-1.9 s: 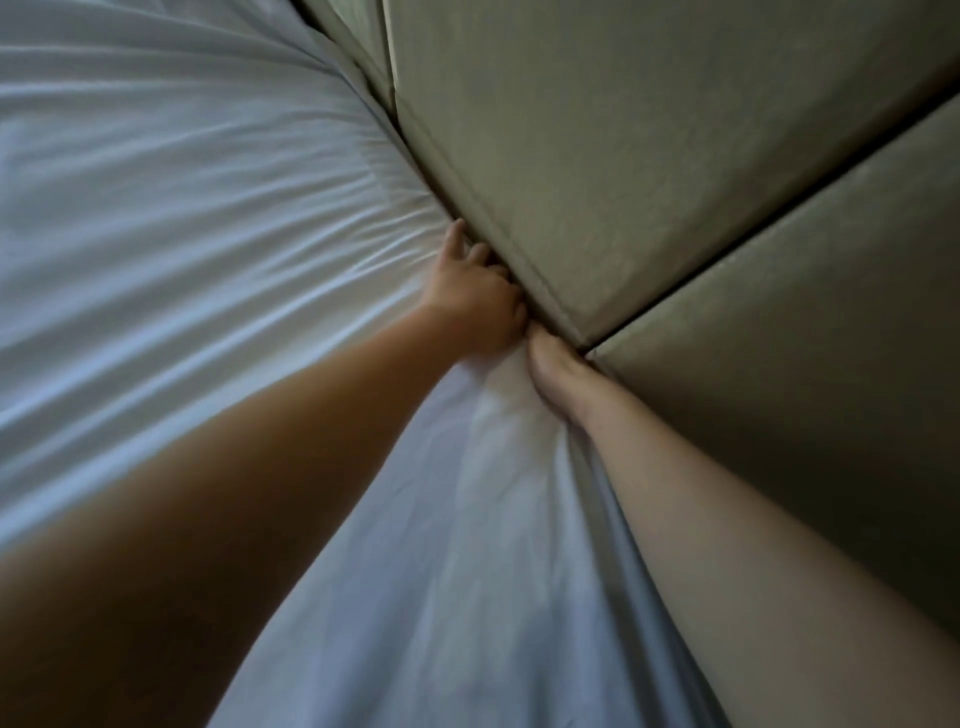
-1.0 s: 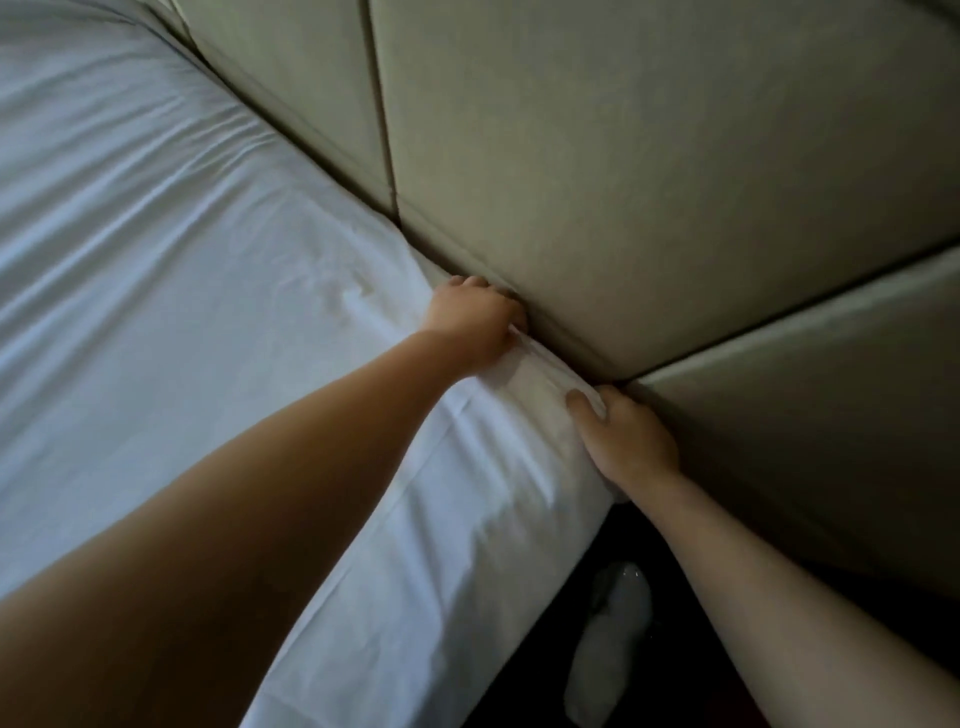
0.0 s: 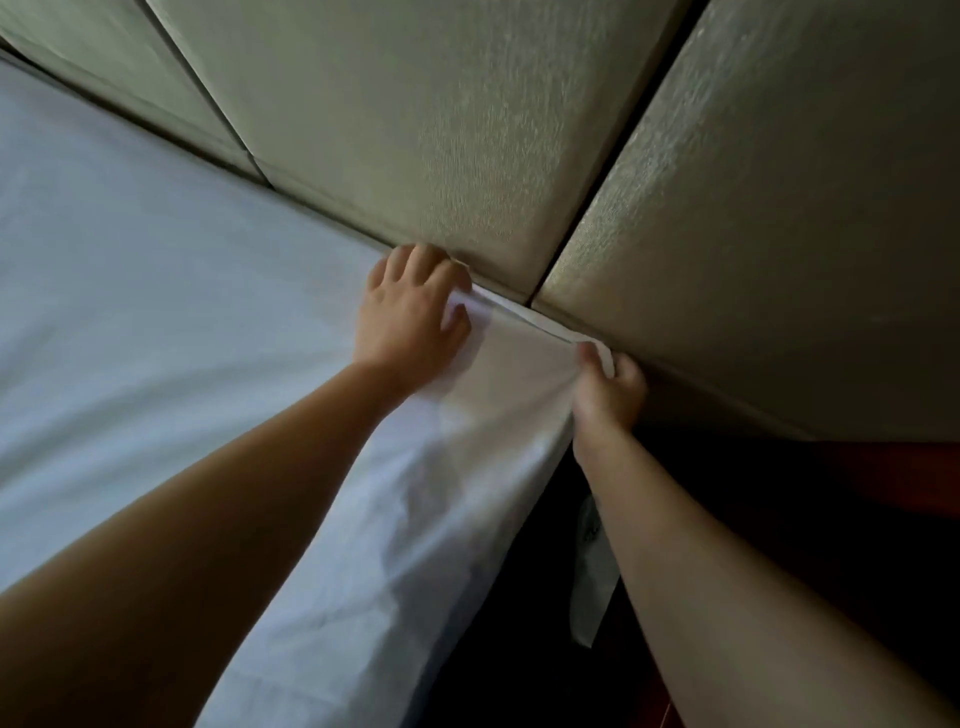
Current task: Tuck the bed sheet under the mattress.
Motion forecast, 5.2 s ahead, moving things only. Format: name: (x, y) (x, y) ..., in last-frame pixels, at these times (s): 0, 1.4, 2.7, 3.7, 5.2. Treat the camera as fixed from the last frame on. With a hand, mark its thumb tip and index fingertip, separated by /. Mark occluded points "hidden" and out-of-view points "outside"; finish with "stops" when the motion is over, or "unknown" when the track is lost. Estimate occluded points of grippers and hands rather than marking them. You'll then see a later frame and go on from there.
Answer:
white bed sheet: (255, 360) (322, 315) (189, 550) outside outside
left hand: (457, 309)/(457, 291) (535, 320)/(517, 308) (439, 547)/(495, 513) outside outside
right hand: (579, 344)/(586, 350) (550, 355)/(522, 357) (520, 429)/(518, 405) outside outside

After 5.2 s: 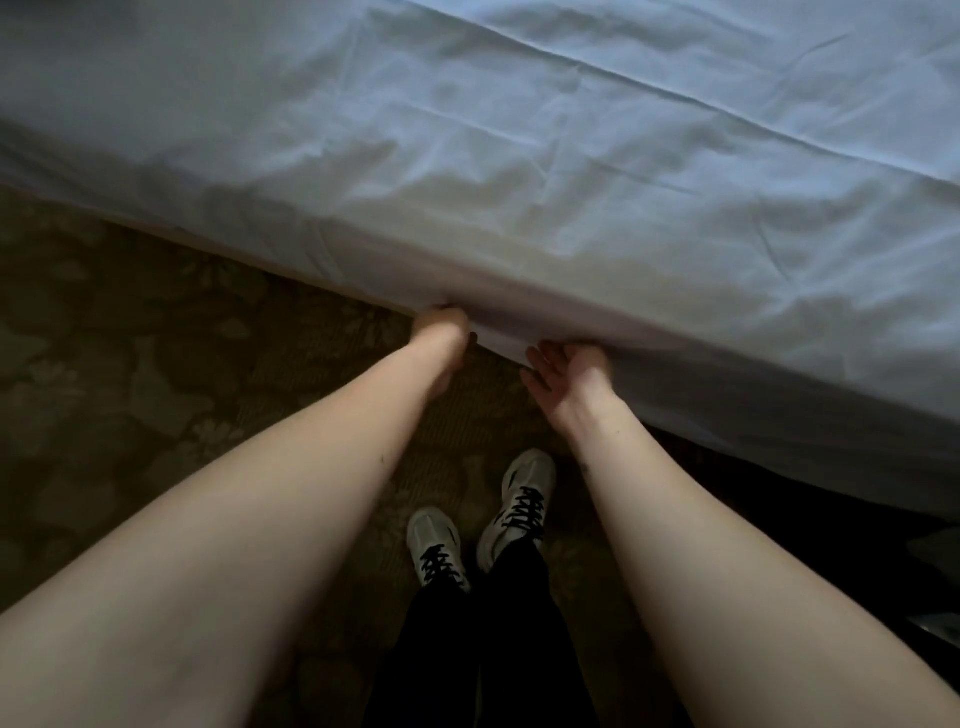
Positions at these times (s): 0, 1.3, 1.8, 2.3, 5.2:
white bed sheet: (525, 180) (517, 205) (551, 219) (584, 233) (833, 226)
left hand: (455, 314)/(464, 310) (408, 259)/(461, 246) unknown
right hand: (570, 350)/(554, 339) (629, 339)/(604, 313) unknown

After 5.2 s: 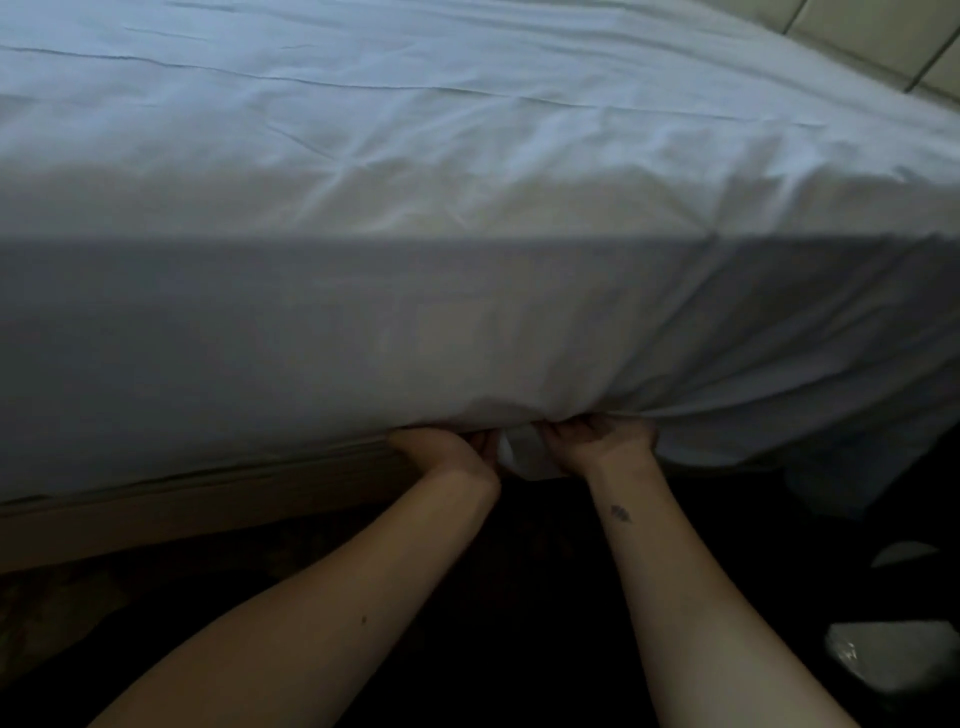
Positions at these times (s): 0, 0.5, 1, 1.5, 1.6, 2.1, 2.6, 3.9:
white bed sheet: (465, 233) (503, 242) (539, 250) (489, 247) (485, 248) (480, 254) (575, 247) (621, 256)

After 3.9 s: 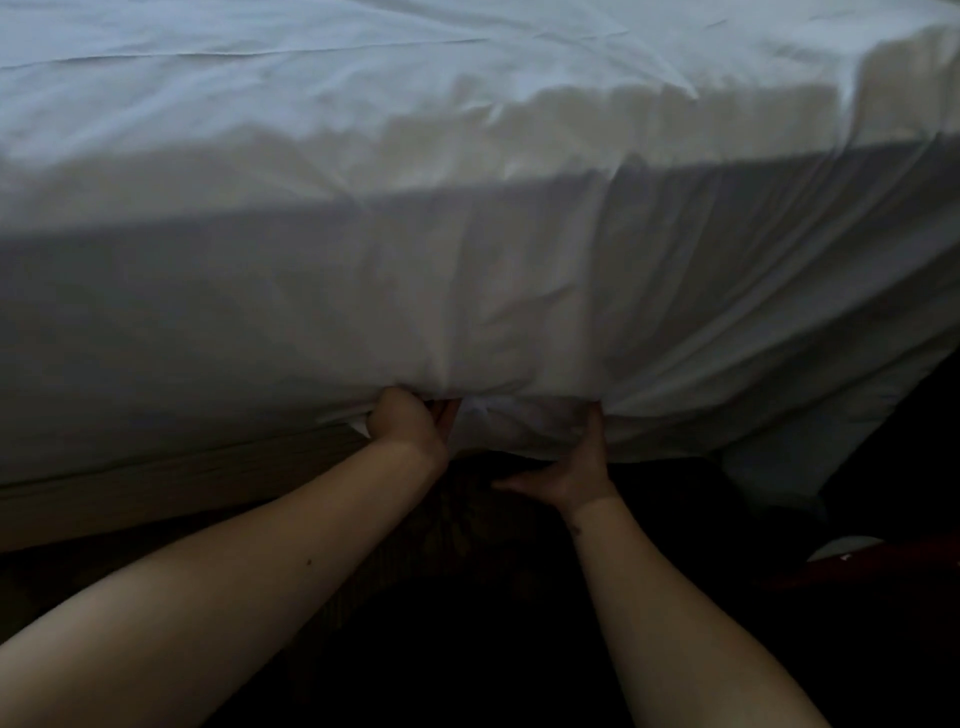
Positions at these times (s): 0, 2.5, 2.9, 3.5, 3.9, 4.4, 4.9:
white bed sheet: (450, 225) hidden (469, 213) (494, 202) (507, 215) (530, 145) outside

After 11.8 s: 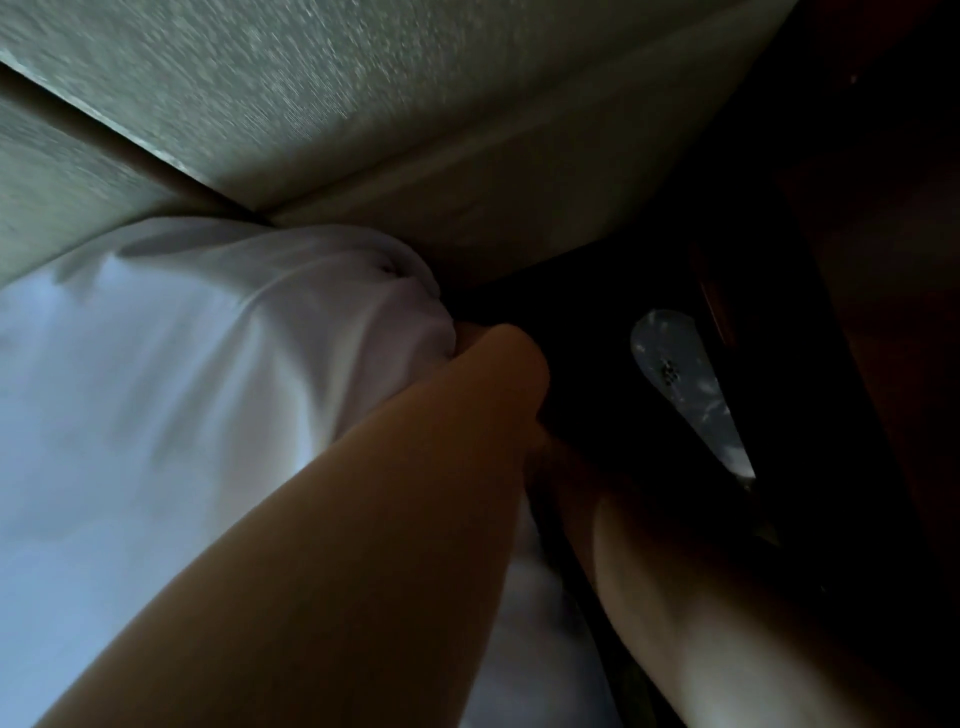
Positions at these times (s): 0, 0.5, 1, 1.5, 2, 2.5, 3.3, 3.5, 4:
white bed sheet: hidden hidden (210, 430) (149, 458) (81, 599) outside hidden hidden hidden

